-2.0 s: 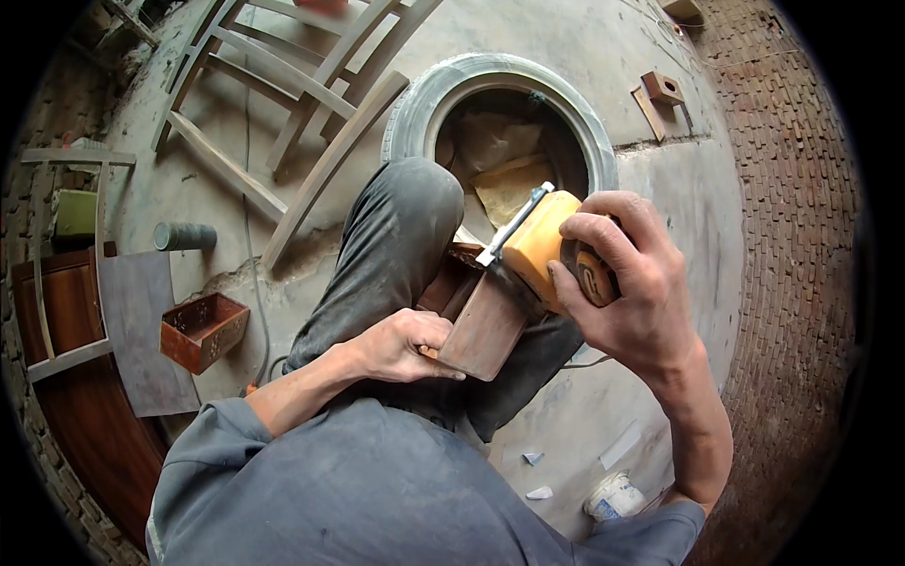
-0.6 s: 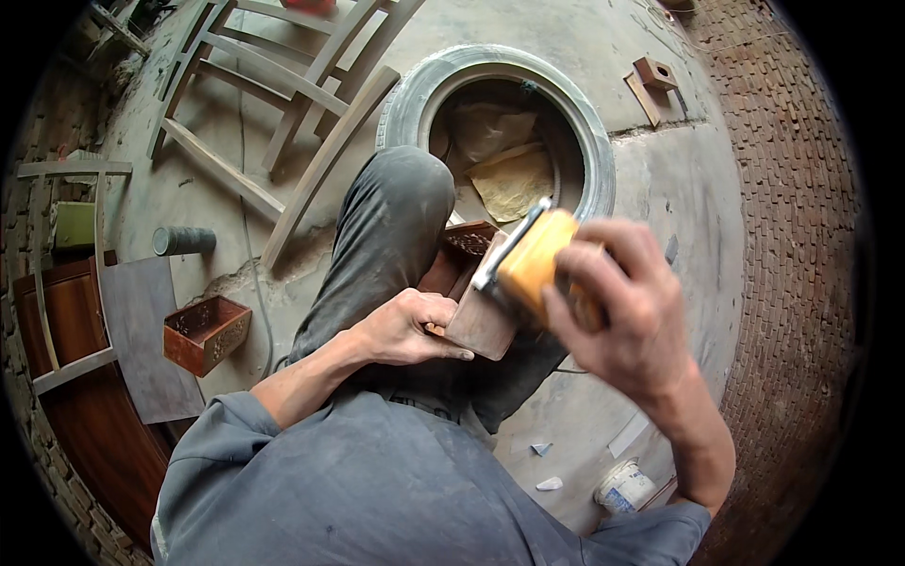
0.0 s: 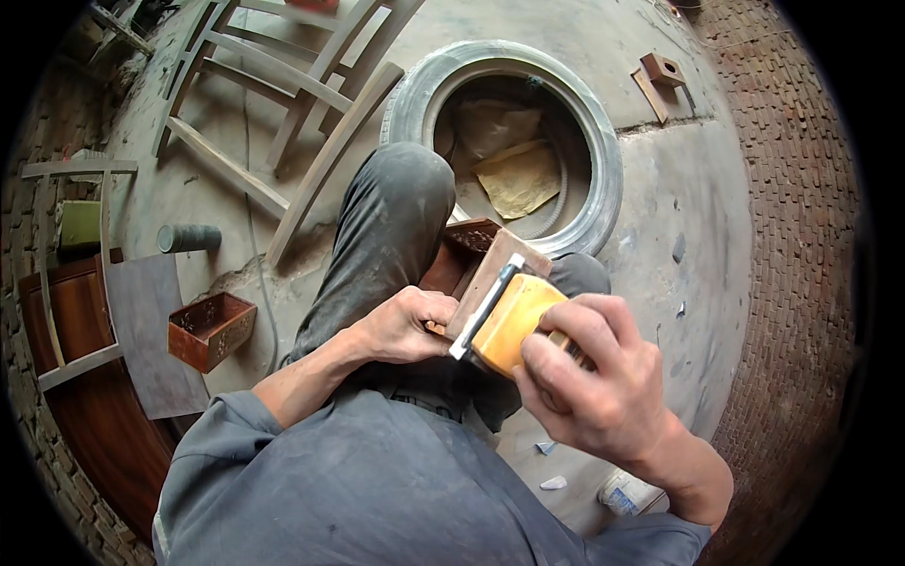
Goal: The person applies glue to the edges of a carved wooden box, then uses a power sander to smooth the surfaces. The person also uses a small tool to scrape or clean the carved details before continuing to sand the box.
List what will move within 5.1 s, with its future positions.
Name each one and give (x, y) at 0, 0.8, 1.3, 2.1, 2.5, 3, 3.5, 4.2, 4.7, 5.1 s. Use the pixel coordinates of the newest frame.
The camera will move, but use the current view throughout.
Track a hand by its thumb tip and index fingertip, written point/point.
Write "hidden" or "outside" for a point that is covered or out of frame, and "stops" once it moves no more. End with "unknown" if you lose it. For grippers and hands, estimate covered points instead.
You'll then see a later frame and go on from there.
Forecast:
yellow power sander: (520, 327) (517, 348) (535, 371) (548, 316) (530, 369) (524, 334) (517, 343) (517, 320) (539, 295) (539, 311)
carved wooden tissue box with pale sanded sides: (481, 280) (485, 280) (485, 294) (477, 298) (482, 300) (476, 287) (476, 284) stops
left hand: (461, 358)/(469, 338) (464, 355)/(472, 336) (469, 366)/(477, 348) (472, 373)/(479, 357) (467, 374)/(476, 359) (470, 373)/(473, 358) (465, 364)/(466, 355) (471, 356)/(474, 341) (476, 359)/(476, 341) (469, 356)/(478, 339)
right hand: (541, 359)/(544, 344) (537, 391)/(537, 379) (537, 403)/(545, 377) (554, 351)/(572, 319) (534, 396)/(548, 368) (529, 366)/(540, 334) (525, 374)/(537, 346) (535, 355)/(546, 319) (552, 322)/(566, 293) (555, 343)/(573, 308)

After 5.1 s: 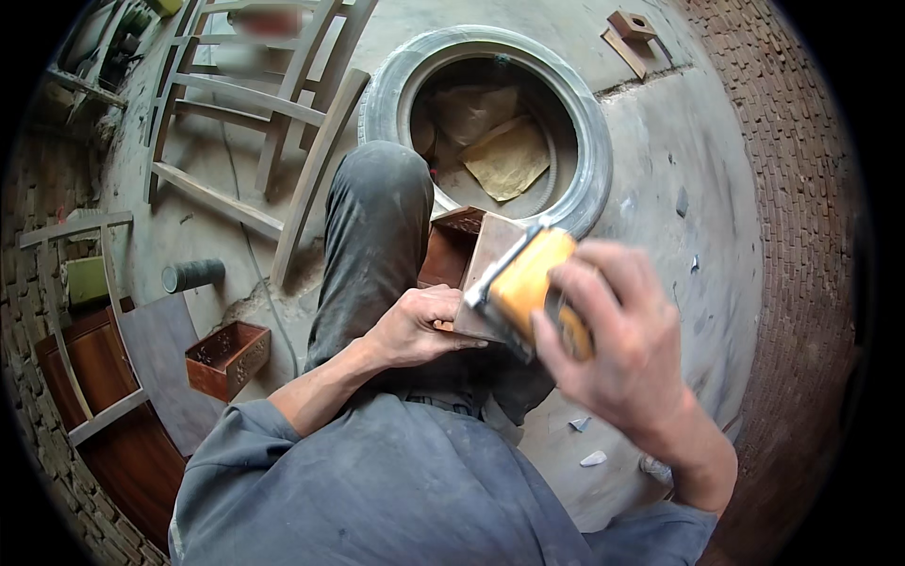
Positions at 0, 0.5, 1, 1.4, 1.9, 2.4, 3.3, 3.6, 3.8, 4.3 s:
yellow power sander: (532, 286) (555, 279) (553, 281) (544, 359) (572, 242) (535, 379) (587, 244) (573, 269) (567, 294) (558, 312)
left hand: (477, 344)/(483, 325) (477, 350)/(483, 327) (474, 347)/(479, 327) (465, 339)/(472, 319) (448, 344)/(446, 325) (448, 334)/(447, 314) (464, 345)/(469, 321) (465, 343)/(471, 319) stops
right hand: (555, 317)/(565, 278) (571, 307)/(588, 273) (565, 309)/(583, 275) (549, 391)/(563, 369) (590, 257)/(615, 224) (550, 413)/(567, 385) (603, 263)/(612, 234) (595, 292)/(602, 267) (589, 320)/(593, 299) (579, 339)/(585, 319)

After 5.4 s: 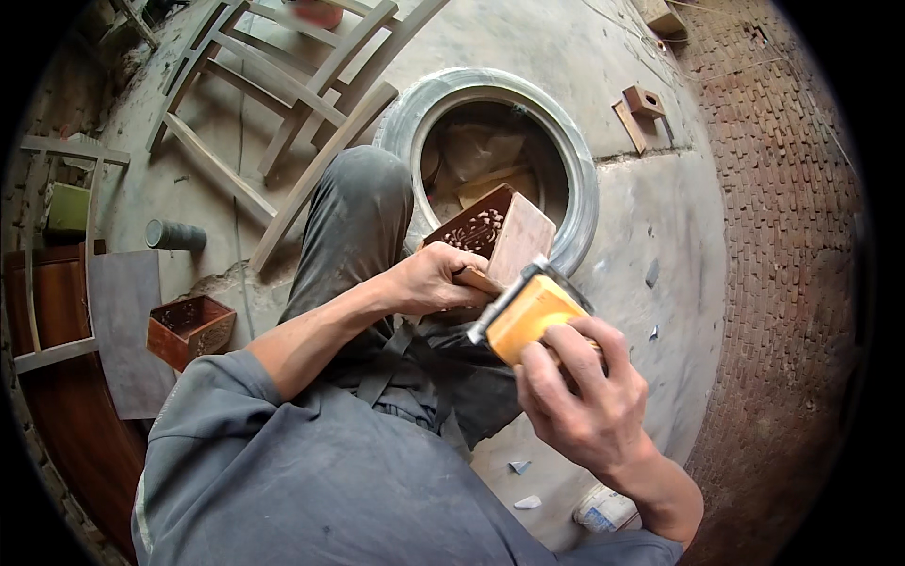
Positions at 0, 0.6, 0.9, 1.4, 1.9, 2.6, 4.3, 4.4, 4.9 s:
yellow power sander: (534, 320) (523, 324) (533, 330) (527, 337) (527, 292) (536, 221) (507, 340) (535, 350) (665, 361)
carved wooden tissue box with pale sanded sides: (489, 246) (492, 246) (491, 249) (478, 268) (457, 282) (457, 288) (430, 311) (435, 312) (424, 278)
left hand: (487, 301)/(499, 293) (487, 305)/(498, 294) (480, 311)/(495, 297) (466, 332)/(482, 310) (441, 348)/(457, 326) (440, 347)/(453, 327) (422, 374)/(426, 354) (426, 368)/(429, 353) (323, 206)/(372, 221)
right hand: (544, 366)/(533, 353) (548, 369)/(545, 351) (544, 374)/(547, 355) (540, 384)/(547, 357) (537, 346)/(544, 320) (559, 282)/(569, 255) (513, 392)/(516, 360) (540, 397)/(546, 364) (658, 390)/(687, 367)

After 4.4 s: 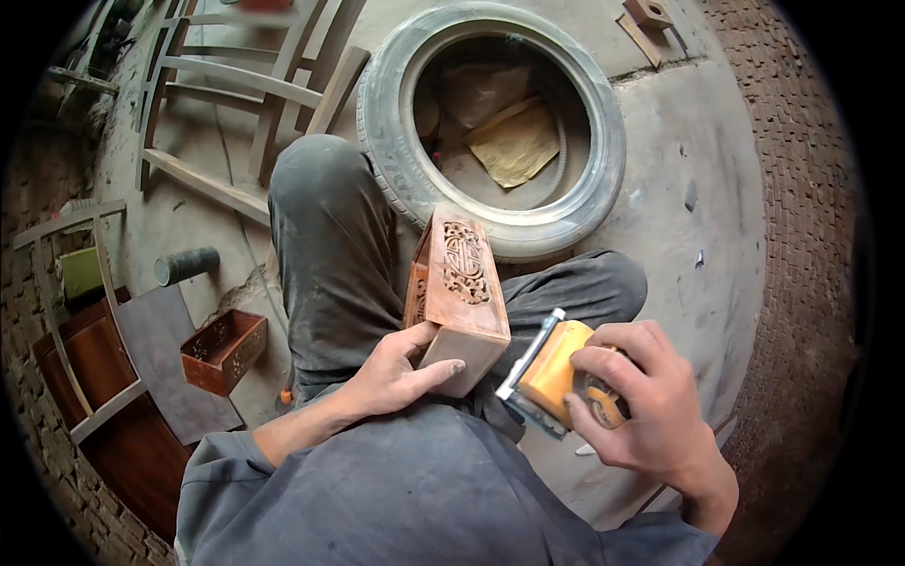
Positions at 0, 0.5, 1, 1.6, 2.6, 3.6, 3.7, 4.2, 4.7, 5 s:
yellow power sander: (563, 376) (717, 373) (631, 388) (546, 369) hidden (549, 396) stops
carved wooden tissue box with pale sanded sides: (457, 297) (433, 270) (475, 247) (456, 252) (486, 264) (474, 281) (480, 279) (580, 271) (650, 325) (587, 365)
left hand: (456, 364)/(459, 342) (295, 223)/(360, 216) (335, 214)/(389, 207) (332, 232)/(373, 224) (363, 226)/(412, 227) (362, 233)/(418, 228) (361, 234)/(412, 229) (467, 193)/(471, 151) (690, 249)/(674, 227) (584, 223)/(585, 194)
right hand: (580, 397)/(584, 366) (713, 369)/(745, 342) (645, 385)/(657, 389) (555, 357)/(567, 360) (628, 333)/(635, 327) (550, 256)/(585, 207) (566, 257)/(590, 222) (717, 316)/(675, 265) (662, 398)/(655, 369) (597, 412)/(587, 394)

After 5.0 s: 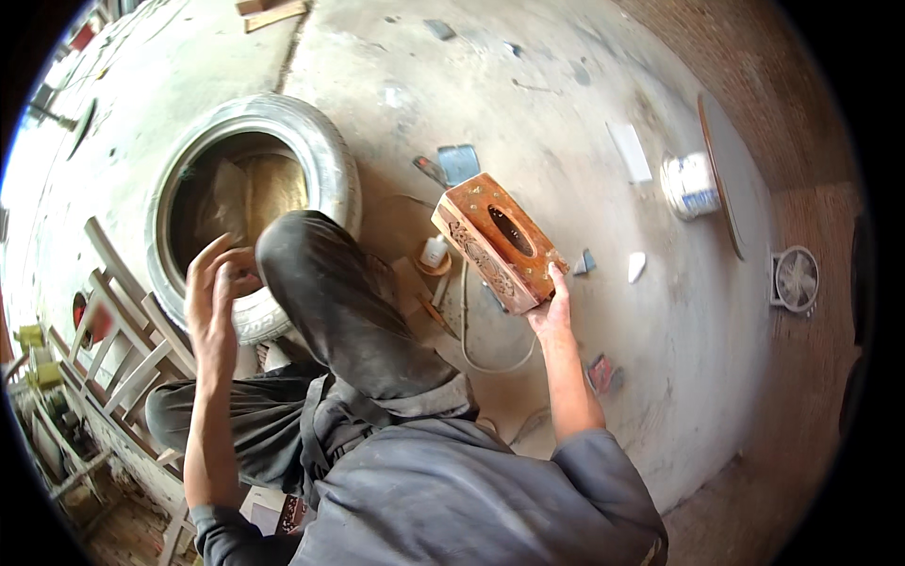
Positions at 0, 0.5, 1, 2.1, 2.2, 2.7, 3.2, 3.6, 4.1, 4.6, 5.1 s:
carved wooden tissue box with pale sanded sides: (501, 243) (510, 356) (498, 397) hidden hidden hidden hidden hidden hidden hidden hidden
glossy red-brown carved wooden tissue box: (293, 514) (293, 514) (293, 514) (293, 514) (293, 514) (308, 505) (228, 549) (190, 421) (274, 399) (245, 376) (233, 364)
left hand: (225, 266)/(226, 238) (226, 337)/(218, 313) (252, 346)/(241, 322) (294, 482)/(281, 479) (312, 503)/(307, 509) (298, 505)/(316, 541) outside (183, 423)/(131, 381) (282, 412)/(275, 384) (251, 381)/(234, 365) (244, 366)/(214, 344)
right hand: (554, 264)/(537, 257) (554, 369)/(541, 364) (537, 406)/(530, 401) (509, 300)/(504, 301) (511, 268)/(511, 266) (382, 156)/(376, 125) (244, 370)/(200, 338) (257, 409)/(194, 272) (328, 424)/(300, 365) (296, 399)/(265, 348) (271, 400)/(242, 331)

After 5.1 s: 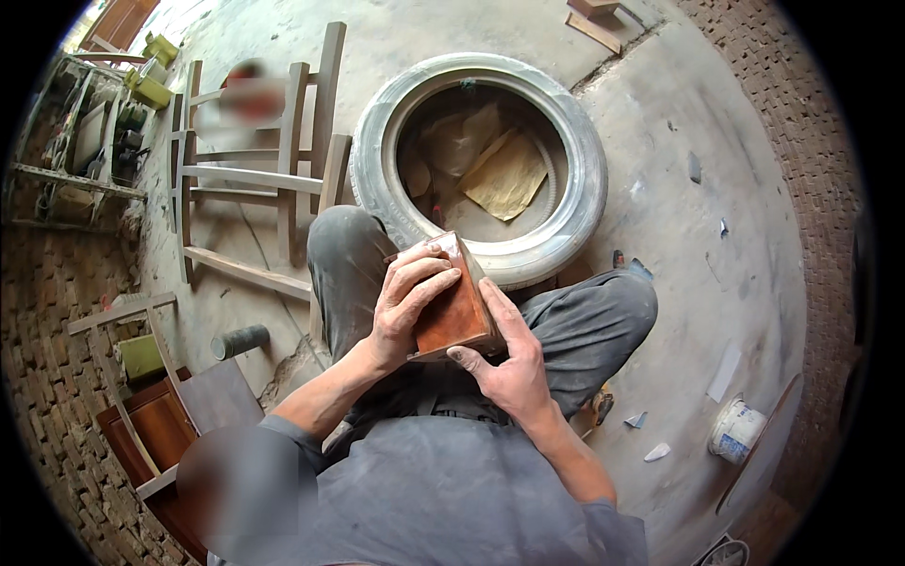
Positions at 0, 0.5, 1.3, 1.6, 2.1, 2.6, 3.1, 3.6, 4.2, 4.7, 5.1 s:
glossy red-brown carved wooden tissue box: (450, 300) (487, 286) (465, 285) (467, 297) (454, 300) (454, 273) (481, 274) (462, 273) (462, 281) (513, 267) (503, 259)
left hand: (450, 308)/(455, 272) (473, 263)/(498, 222) (465, 341)/(397, 247) (469, 350)/(407, 262) (450, 353)/(393, 261) (444, 327)/(413, 247) (471, 331)/(436, 243) (446, 325)/(415, 248) (456, 319)/(404, 229) (485, 321)/(472, 228) (484, 313)/(448, 209)
right hand: (451, 355)/(486, 285) (457, 341)/(527, 273) (449, 355)/(514, 299) (468, 364)/(512, 309) (509, 357)/(513, 326) (593, 322)/(640, 292) (590, 354)/(614, 328) (592, 352)/(595, 329) (565, 366)/(569, 362) (578, 329)/(588, 327) (578, 319)/(584, 319)

